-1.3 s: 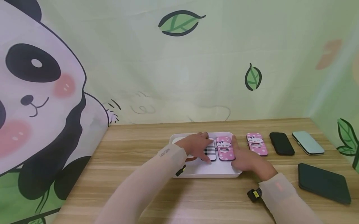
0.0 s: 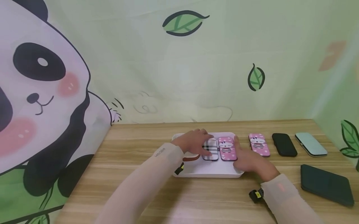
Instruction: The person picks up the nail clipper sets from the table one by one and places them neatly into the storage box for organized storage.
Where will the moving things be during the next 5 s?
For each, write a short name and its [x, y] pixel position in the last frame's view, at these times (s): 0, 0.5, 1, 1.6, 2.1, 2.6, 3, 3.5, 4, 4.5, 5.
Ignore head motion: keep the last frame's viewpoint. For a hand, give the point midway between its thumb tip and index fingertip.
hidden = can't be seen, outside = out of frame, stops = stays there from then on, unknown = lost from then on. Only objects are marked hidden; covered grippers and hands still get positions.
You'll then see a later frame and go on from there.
left hand: [208, 144] [204, 140] [197, 137] [191, 134] [183, 128] [182, 133] [180, 134] [179, 134] [178, 138] [178, 136] [177, 131]
right hand: [228, 145] [228, 146] [228, 146] [228, 146] [228, 146] [228, 146] [227, 144] [222, 129] [223, 133] [225, 137] [223, 138]

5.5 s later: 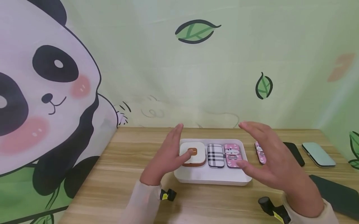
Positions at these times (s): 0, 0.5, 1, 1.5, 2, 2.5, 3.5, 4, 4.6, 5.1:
large dark green nail clipper case: [338, 196] [338, 196] [338, 196] [338, 196] [338, 196] [338, 196] [338, 196] [324, 193] [321, 191] [313, 183]
left hand: [185, 135] [181, 141] [180, 150] [178, 152] stops
right hand: [233, 142] [234, 140] [234, 139] [232, 140] [228, 139] [241, 142] [281, 166] [303, 181] [301, 184] [291, 175]

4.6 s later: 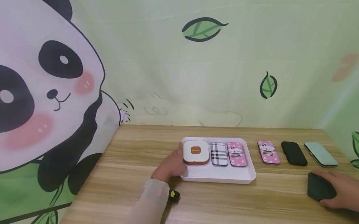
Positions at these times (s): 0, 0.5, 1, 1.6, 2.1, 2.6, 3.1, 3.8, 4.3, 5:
large dark green nail clipper case: [328, 190] [320, 182] [302, 171] [275, 158] [246, 153] [227, 148] [211, 150] [198, 151] stops
right hand: [303, 182] [294, 174] [277, 166] [256, 154] [232, 150] [215, 146] [200, 148] [188, 150] [190, 150] [192, 149]

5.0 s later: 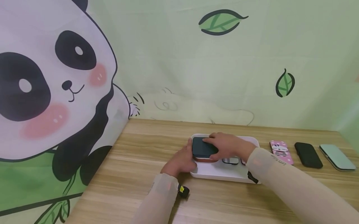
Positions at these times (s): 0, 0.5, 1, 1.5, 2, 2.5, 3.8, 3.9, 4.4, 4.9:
pink cartoon nail clipper case: [281, 152] [281, 152] [281, 152] [281, 152] [283, 152] [282, 152] [271, 145] [267, 145] [251, 150] [249, 152]
right hand: [202, 147] [205, 142] [232, 135] [254, 143] [264, 151] [264, 151] [254, 143] [251, 143] [236, 146] [235, 149]

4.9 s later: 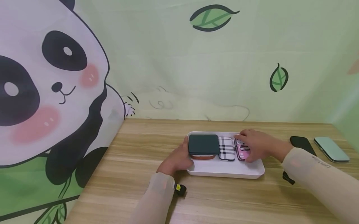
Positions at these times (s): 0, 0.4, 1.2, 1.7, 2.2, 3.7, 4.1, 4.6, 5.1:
small black nail clipper case: [303, 145] [303, 145] [303, 145] [303, 145] [303, 145] [301, 149] [301, 151] [305, 154] [300, 153]
right hand: [231, 146] [231, 146] [231, 147] [233, 147] [248, 137] [287, 146] [286, 148] [286, 149] [280, 146]

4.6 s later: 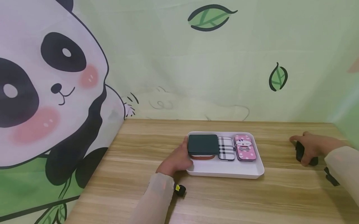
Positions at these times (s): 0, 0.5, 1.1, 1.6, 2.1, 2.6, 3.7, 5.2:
small black nail clipper case: [303, 154] [297, 152] [281, 146] [266, 140] [248, 142] [235, 144] [225, 147] [225, 148]
right hand: [286, 149] [280, 146] [263, 141] [249, 135] [233, 138] [222, 139] [214, 142] [214, 145]

